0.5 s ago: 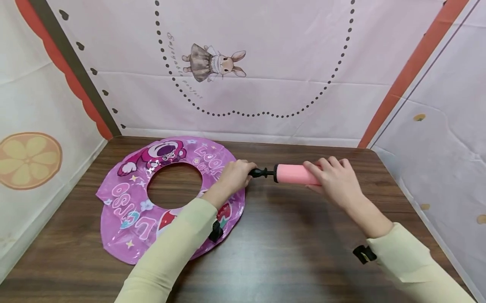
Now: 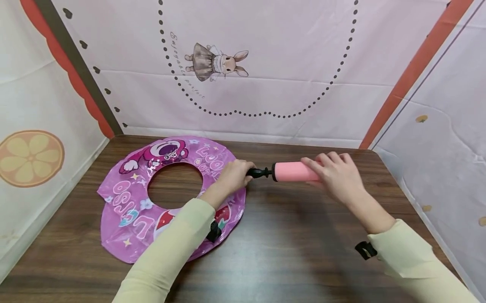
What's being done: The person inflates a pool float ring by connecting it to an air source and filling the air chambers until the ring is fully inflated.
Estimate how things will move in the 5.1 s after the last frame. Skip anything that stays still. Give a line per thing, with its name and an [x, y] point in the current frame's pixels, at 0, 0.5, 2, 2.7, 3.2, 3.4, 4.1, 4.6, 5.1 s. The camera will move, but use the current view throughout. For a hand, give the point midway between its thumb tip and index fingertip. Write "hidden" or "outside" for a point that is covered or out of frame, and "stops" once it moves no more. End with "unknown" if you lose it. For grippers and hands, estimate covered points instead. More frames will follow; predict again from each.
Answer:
pink hand air pump: [291, 172] [320, 160] [301, 167] [296, 169] [311, 169] [292, 169] [306, 169] [296, 171] [286, 171]
right hand: [303, 171] [338, 159] [317, 164] [313, 168] [328, 169] [305, 167] [324, 170] [311, 171] [296, 170]

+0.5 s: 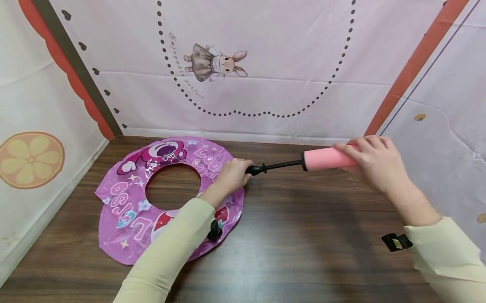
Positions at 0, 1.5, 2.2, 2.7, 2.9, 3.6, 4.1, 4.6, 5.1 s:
pink hand air pump: [319, 159] [301, 166] [296, 168] [310, 168] [292, 168] [306, 169] [296, 171] [285, 170] [328, 165]
right hand: [337, 158] [317, 163] [312, 167] [327, 167] [304, 166] [323, 169] [310, 170] [295, 169] [345, 166]

